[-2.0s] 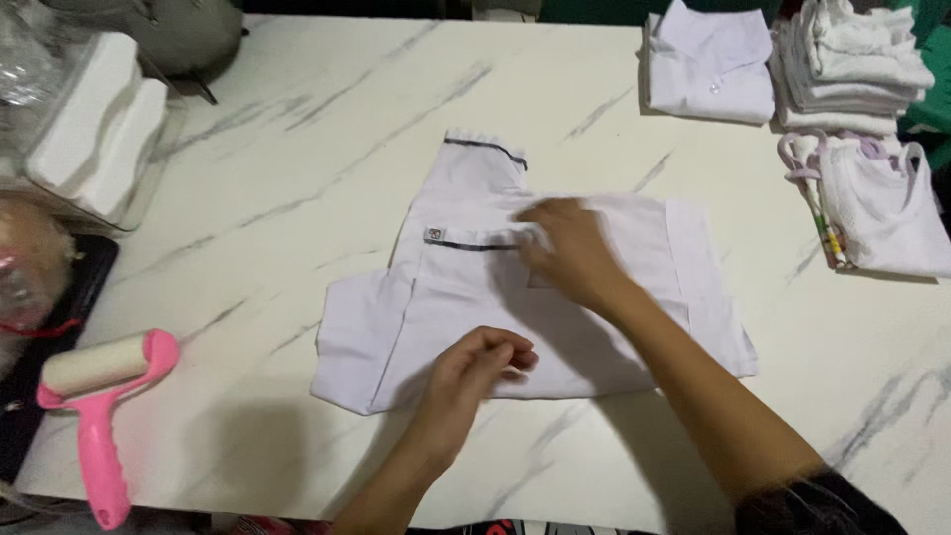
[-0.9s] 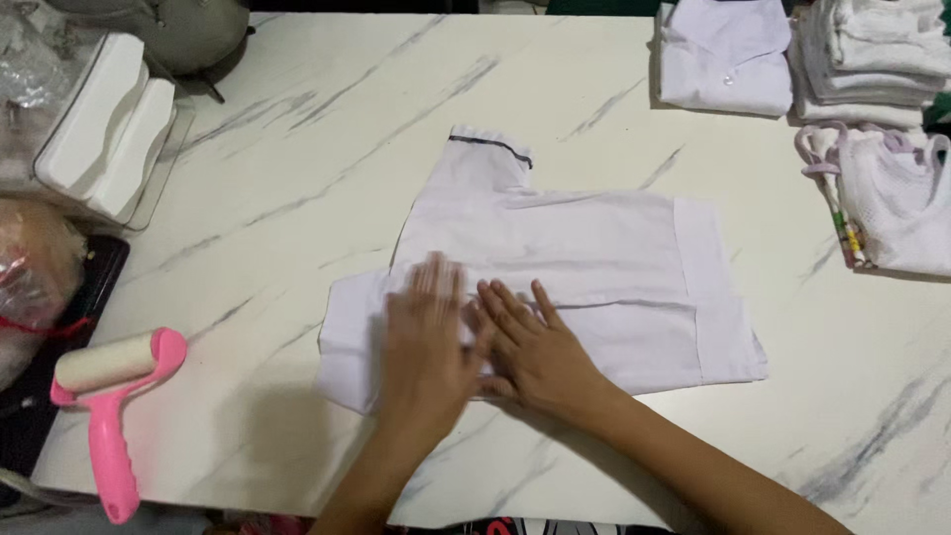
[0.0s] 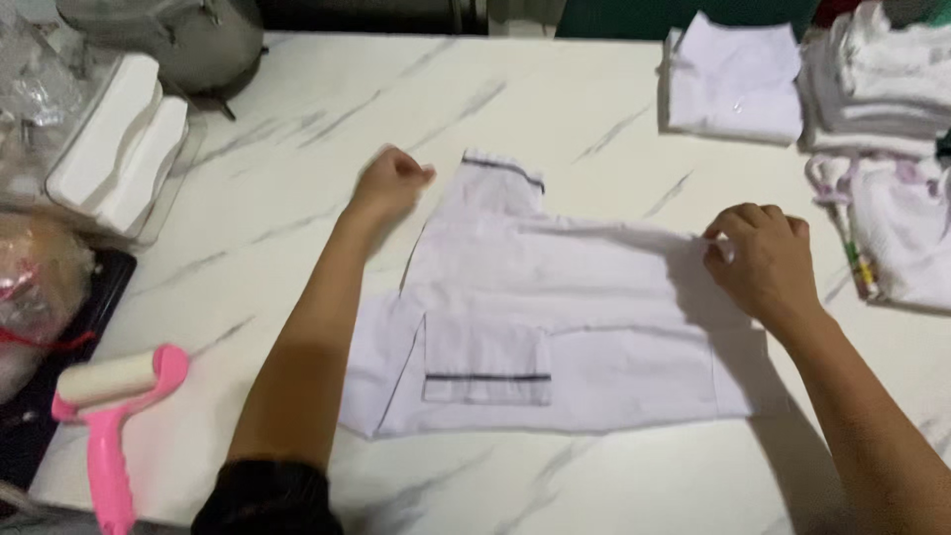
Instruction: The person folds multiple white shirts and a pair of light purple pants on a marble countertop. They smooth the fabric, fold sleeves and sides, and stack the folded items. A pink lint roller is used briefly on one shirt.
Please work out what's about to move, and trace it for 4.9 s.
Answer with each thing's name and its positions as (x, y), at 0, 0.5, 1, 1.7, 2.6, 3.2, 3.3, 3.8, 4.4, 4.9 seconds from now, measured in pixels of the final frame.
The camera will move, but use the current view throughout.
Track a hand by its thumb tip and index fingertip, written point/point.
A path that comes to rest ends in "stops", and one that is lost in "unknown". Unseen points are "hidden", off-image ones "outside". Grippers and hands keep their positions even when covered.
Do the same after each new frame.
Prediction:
white collared shirt with dark sleeve stripes: (565, 320) (565, 313) (552, 362) (555, 369) (555, 367) (544, 359) (544, 358) (549, 370) (536, 384) (557, 347)
left hand: (438, 167)/(421, 172) (459, 174)/(448, 173) (436, 404)/(427, 349) (433, 295)/(391, 274) (467, 315)/(434, 327) (495, 315)/(472, 265) (514, 328)/(484, 270) (534, 354)/(507, 287) (563, 344)/(626, 343) (559, 326)/(587, 328)
right hand: (708, 246)/(707, 231) (730, 252)/(731, 240) (736, 386)/(738, 368) (683, 335)/(700, 293) (531, 323)/(554, 283) (535, 328)/(548, 279) (559, 338)/(573, 288) (727, 364)/(762, 358) (666, 383)/(691, 274) (633, 408)/(631, 394)

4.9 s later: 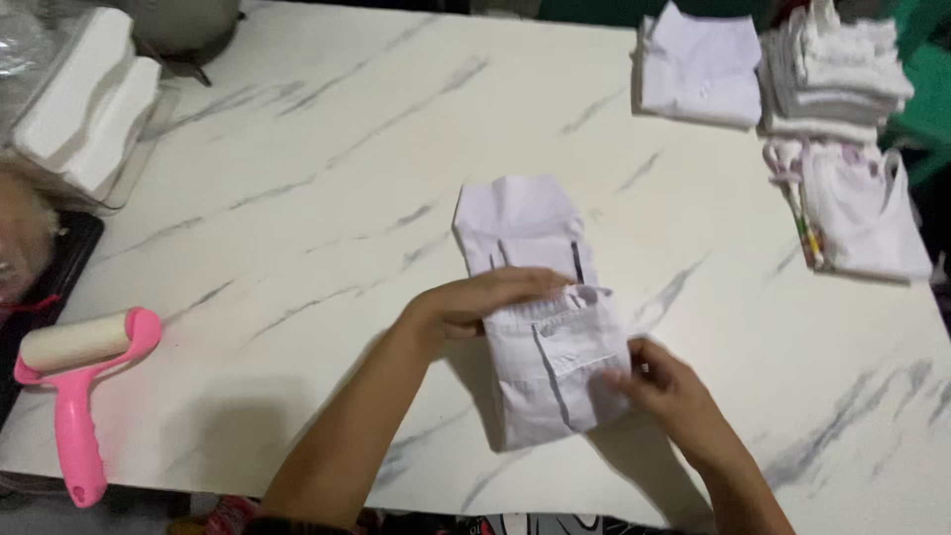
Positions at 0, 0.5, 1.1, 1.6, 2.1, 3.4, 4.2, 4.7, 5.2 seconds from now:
white collared shirt with dark sleeve stripes: (541, 317) (544, 311) (550, 313) (563, 253) (559, 259) (551, 268) (606, 304) (612, 315) (590, 305)
left hand: (543, 293)/(568, 297) (535, 357)/(502, 285) (503, 384)/(525, 365) (522, 229)/(517, 235) (530, 239)/(503, 241) (581, 297)/(564, 242) (523, 323)/(527, 290) (589, 403)/(600, 382) (595, 380)/(566, 292)
right hand: (612, 372)/(610, 361) (611, 348)/(632, 347) (622, 360)/(588, 350) (642, 203)/(612, 223) (605, 223)/(618, 216) (622, 266)/(622, 229) (639, 297)/(672, 254) (640, 329)/(633, 289) (590, 319)/(591, 275)

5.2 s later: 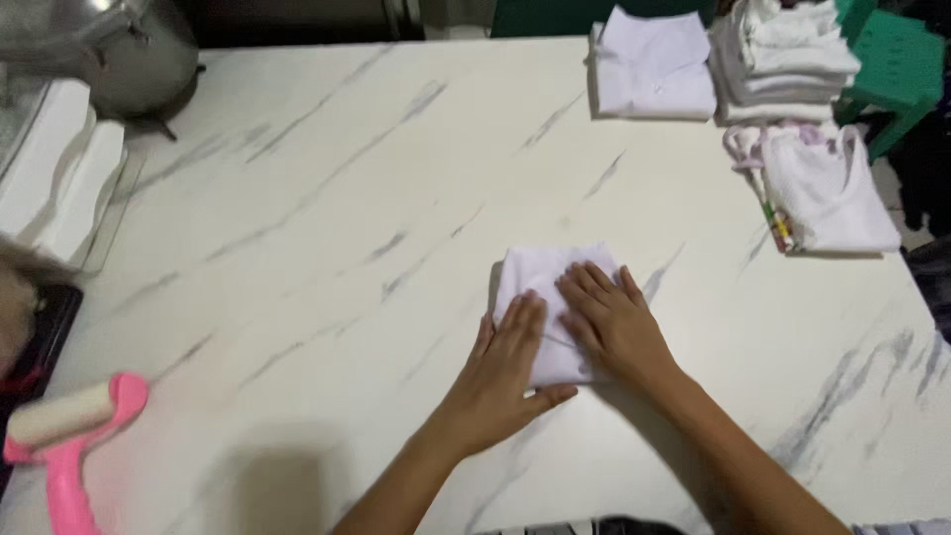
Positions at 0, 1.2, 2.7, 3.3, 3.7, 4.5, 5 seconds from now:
white collared shirt with dark sleeve stripes: (559, 312) (522, 71) (531, 77) stops
white collared shirt with dark sleeve stripes: hidden hidden outside outside (921, 351) (731, 212) (557, 356)
left hand: (572, 386)/(535, 302) (492, 232)/(461, 196) (651, 318)/(660, 273) unknown
right hand: (562, 325)/(558, 281) (511, 121)/(500, 78) outside outside outside outside (569, 82)/(567, 7)

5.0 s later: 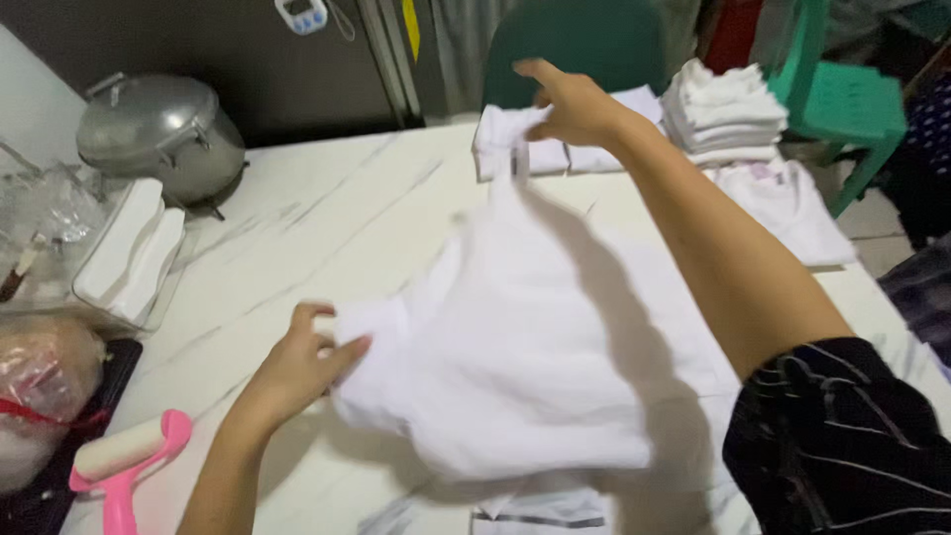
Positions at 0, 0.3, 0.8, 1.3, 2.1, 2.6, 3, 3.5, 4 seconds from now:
white collared shirt with dark sleeve stripes: (542, 349) (547, 315) (515, 280) (519, 262) (525, 267) (506, 274) (511, 288) (499, 292) (499, 287)
left hand: (365, 333)/(327, 307) (348, 269)/(335, 251) (453, 208)/(418, 165) (402, 244)/(369, 214) (490, 268)/(458, 233) (476, 306)/(444, 263) (456, 349)/(422, 292) (462, 372)/(443, 325) (435, 331)/(437, 297)
right hand: (541, 120)/(533, 62) (619, 164)/(610, 153) (641, 179)/(646, 168) (576, 195)/(598, 162) (540, 261)/(542, 224) (544, 305)/(552, 255) (624, 305)/(643, 264) (603, 331)/(621, 287) (472, 510)/(442, 470)

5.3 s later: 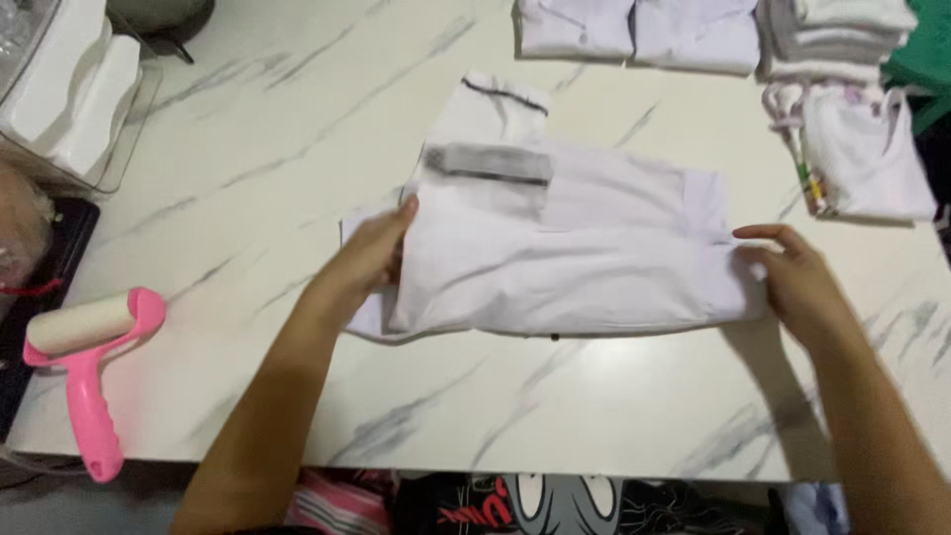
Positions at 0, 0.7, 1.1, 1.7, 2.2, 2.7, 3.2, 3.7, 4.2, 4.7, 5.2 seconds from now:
white collared shirt with dark sleeve stripes: (557, 242) (552, 260) (556, 262) (553, 278) (557, 272) (553, 275) (553, 276) (541, 281) (537, 281) (516, 287) (512, 289)
left hand: (416, 214)/(429, 248) (417, 302)/(398, 315) (473, 301)/(439, 254) (449, 285)/(422, 232) (446, 239)/(444, 234) (403, 358)/(416, 340) (404, 379)/(395, 357) (387, 362)/(384, 362) (383, 404)/(380, 391) (382, 400)/(377, 388) (359, 422)/(361, 406)
right hand: (751, 257)/(747, 241) (729, 299)/(778, 271) (703, 277)/(758, 237) (656, 278)/(660, 242) (539, 268)/(539, 251) (545, 335)/(536, 320) (473, 391)/(466, 368) (467, 392)/(465, 368) (482, 403)/(474, 378) (480, 328)/(468, 323) (446, 420)/(419, 382)

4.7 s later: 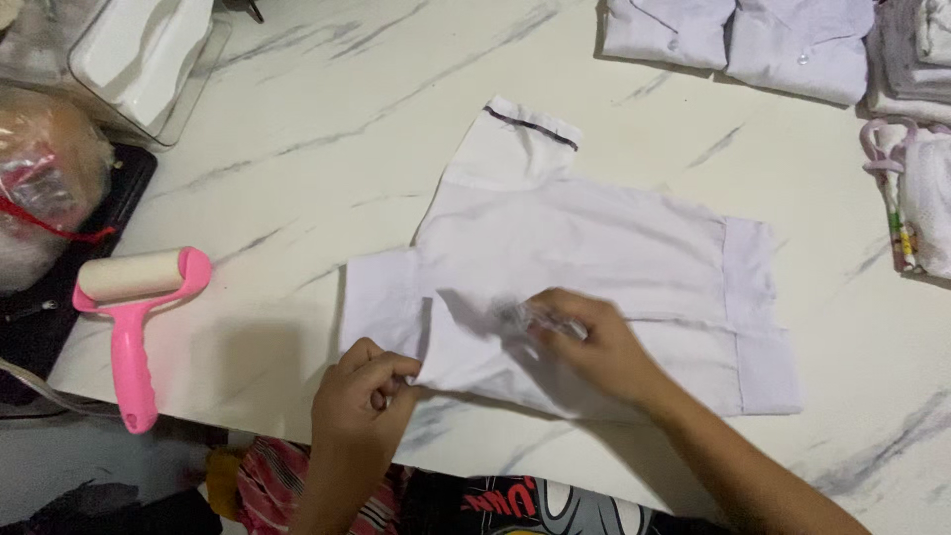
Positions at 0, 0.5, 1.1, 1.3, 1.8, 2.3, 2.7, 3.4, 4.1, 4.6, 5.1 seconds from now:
white collared shirt with dark sleeve stripes: (572, 297) (567, 299) (556, 305) (569, 299) (645, 290) (624, 298) (626, 298) (637, 308) (622, 335) (612, 344) (619, 360)
left hand: (420, 392)/(417, 379) (394, 408)/(397, 392) (433, 382)/(398, 397) (461, 364)/(431, 374) (482, 320)/(453, 347) (497, 312)/(461, 327) (503, 296)/(469, 291) (531, 235)/(491, 179) (482, 303)/(483, 286) (463, 326)/(469, 312) (475, 303)/(486, 284)
right hand: (529, 335)/(516, 327) (485, 427)/(463, 385) (773, 363)/(793, 355) (769, 359)/(787, 336) (878, 356)/(916, 349) (833, 364)/(886, 353) (824, 370)/(878, 349) (816, 310)/(827, 261) (817, 358)/(818, 338) (822, 388)/(816, 371) (816, 385)/(823, 352)

